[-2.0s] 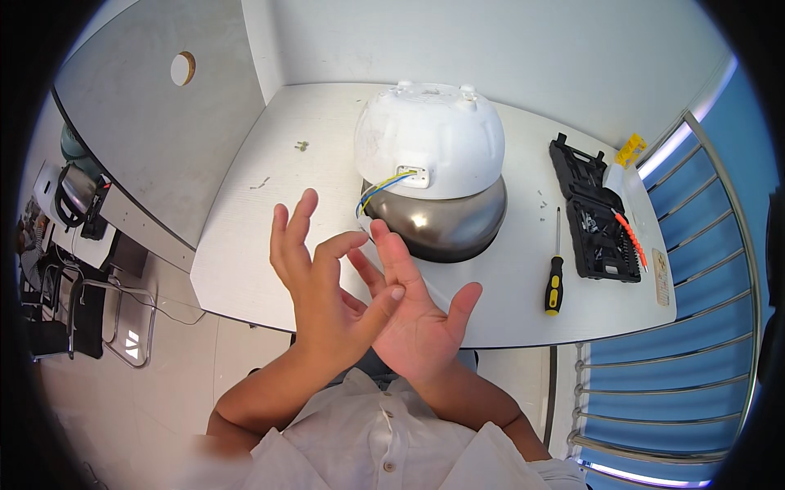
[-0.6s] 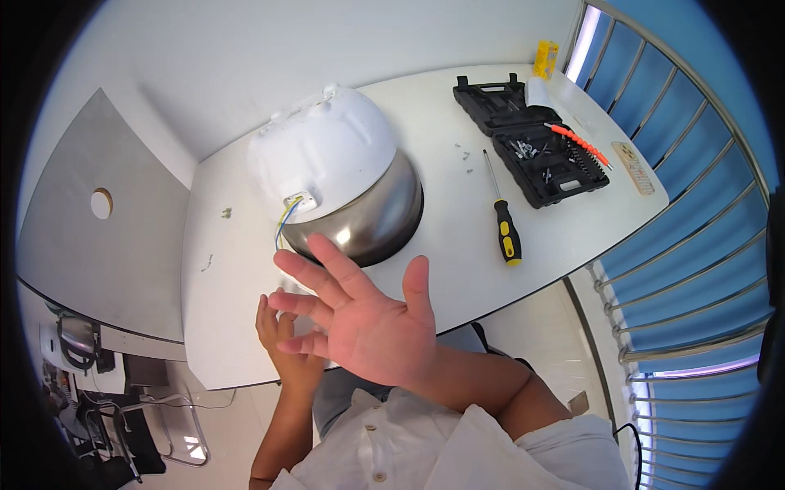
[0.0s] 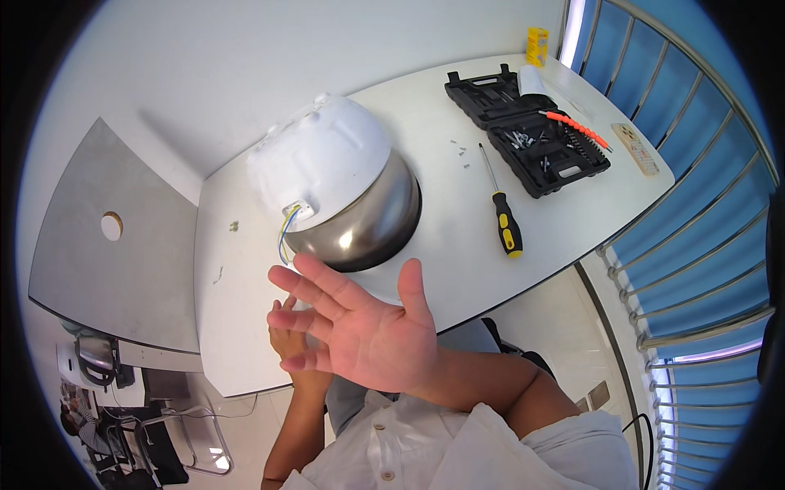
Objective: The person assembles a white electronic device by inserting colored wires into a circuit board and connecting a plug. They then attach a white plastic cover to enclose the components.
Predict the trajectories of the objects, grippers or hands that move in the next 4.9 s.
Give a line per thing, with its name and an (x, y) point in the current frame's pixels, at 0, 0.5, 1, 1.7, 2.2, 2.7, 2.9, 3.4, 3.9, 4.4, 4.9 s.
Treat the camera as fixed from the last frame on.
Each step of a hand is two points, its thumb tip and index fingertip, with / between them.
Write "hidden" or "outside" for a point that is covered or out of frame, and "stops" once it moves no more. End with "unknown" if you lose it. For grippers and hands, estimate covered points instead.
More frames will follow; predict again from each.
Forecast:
white plastic kettle handle with display: (300, 293) (300, 293) (300, 293) (353, 297) (333, 333) (318, 339) (301, 340) (301, 330) (284, 337) (295, 343) (294, 349)
blue, yellow and white wires: (285, 228) (285, 228) (285, 228) (285, 228) (273, 240) (292, 241) (297, 251) (307, 249) (290, 229) (314, 248) (312, 247)
left hand: (335, 314)/(313, 292) (335, 313)/(309, 290) (330, 322)/(314, 306) (332, 333)/(318, 313) (266, 309)/(295, 287) (272, 307)/(302, 285) (278, 328)/(288, 291) (316, 324)/(299, 293) (244, 279)/(293, 273) (266, 307)/(312, 283) (280, 314)/(305, 301)
right hand: (419, 256)/(300, 254) (419, 254)/(299, 259) (428, 260)/(311, 252) (407, 329)/(401, 283) (387, 388)/(384, 348) (299, 326)/(317, 295) (289, 322)/(305, 298) (299, 314)/(304, 297) (299, 300)/(291, 270) (320, 323)/(286, 284) (318, 321)/(296, 272)

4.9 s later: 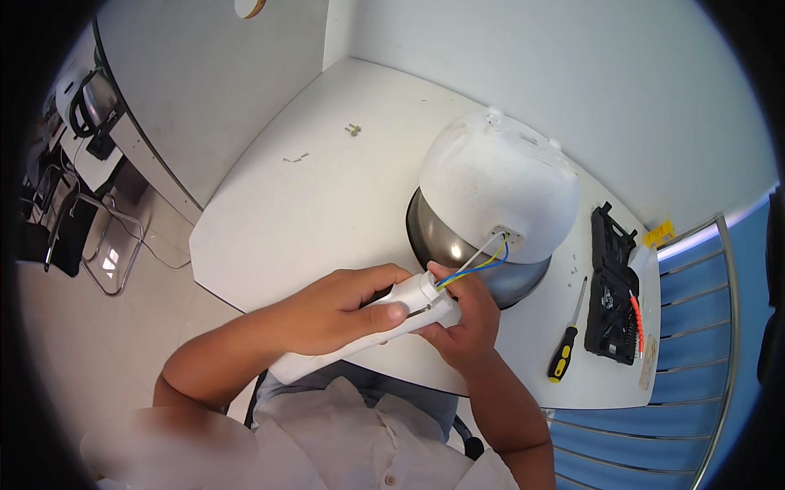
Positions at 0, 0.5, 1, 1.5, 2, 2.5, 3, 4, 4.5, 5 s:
white plastic kettle handle with display: (365, 336) (354, 340) (352, 343) (353, 328) (345, 334) (346, 338) (346, 336) (346, 342) (351, 298) (342, 304)
blue, yellow and white wires: (472, 265) (470, 265) (470, 265) (478, 263) (477, 257) (477, 258) (475, 261) (472, 260) (475, 262) (495, 265)
left hand: (406, 308)/(413, 297) (404, 308)/(404, 302) (404, 309)/(409, 310) (402, 325)/(393, 301) (397, 317)/(390, 299) (401, 321)/(393, 301) (400, 326)/(394, 302) (401, 316)/(393, 302) (381, 332)/(381, 277) (382, 352)/(386, 273)
right hand: (402, 322)/(432, 267) (418, 309)/(442, 297) (418, 309)/(445, 302) (409, 318)/(436, 286) (400, 331)/(428, 293) (401, 336)/(432, 301) (406, 333)/(434, 303) (411, 333)/(437, 307) (432, 317)/(430, 303) (432, 315)/(445, 299)

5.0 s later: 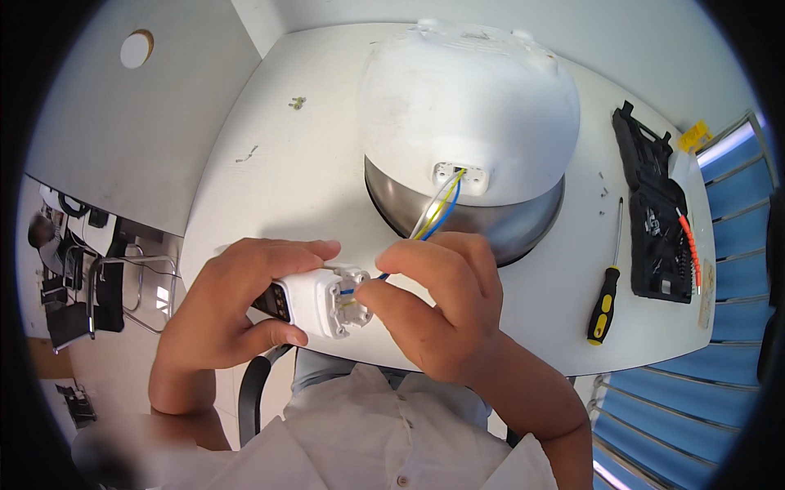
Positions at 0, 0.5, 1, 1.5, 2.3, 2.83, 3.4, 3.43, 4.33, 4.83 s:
white plastic kettle handle with display: (298, 300) (300, 304) (301, 309) (300, 306) (293, 323) (290, 322) (292, 305) (293, 305) (292, 321) (306, 326)
blue, yellow and white wires: (427, 224) (430, 214) (430, 211) (438, 210) (436, 215) (425, 215) (426, 222) (427, 222) (422, 211) (444, 198)
left hand: (319, 359)/(310, 262) (324, 354)/(314, 266) (331, 364)/(314, 271) (331, 359)/(318, 265) (303, 322)/(340, 273) (316, 324)/(339, 276) (300, 337)/(337, 258) (300, 337)/(339, 257) (321, 307)/(353, 270) (338, 307)/(371, 266)
right hand: (380, 302)/(380, 283) (383, 298)/(391, 286) (379, 297)/(390, 285) (385, 288)/(385, 280) (412, 295)/(381, 291) (406, 288)/(380, 284) (409, 297)/(378, 294) (409, 296)/(378, 295) (388, 328)/(386, 293) (373, 341)/(400, 282)

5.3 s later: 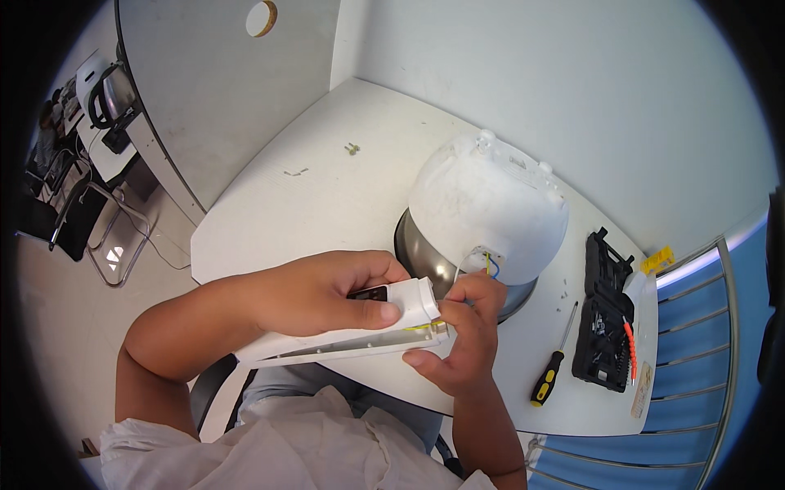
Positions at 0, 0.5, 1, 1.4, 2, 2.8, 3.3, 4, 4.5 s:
white plastic kettle handle with display: (347, 331) (352, 331) (369, 336) (396, 354) (383, 367) (379, 339) (376, 329) (385, 324) (385, 319)
blue, yellow and white wires: (481, 267) (487, 274) (497, 270) (509, 272) (494, 263) (502, 263) (497, 264) (498, 267) (500, 270)
left hand: (404, 316)/(410, 298) (412, 325)/(415, 298) (429, 314)/(434, 302) (439, 298)/(462, 319) (453, 308)/(464, 324) (449, 309)/(453, 295) (440, 305)/(442, 285) (431, 308)/(439, 288) (431, 314)/(442, 289)
right hand: (393, 354)/(427, 315) (400, 359)/(437, 313) (423, 355)/(443, 321) (457, 371)/(456, 327) (445, 359)/(467, 335) (430, 330)/(465, 307) (425, 335)/(461, 302) (428, 337)/(460, 304) (422, 338)/(459, 309)

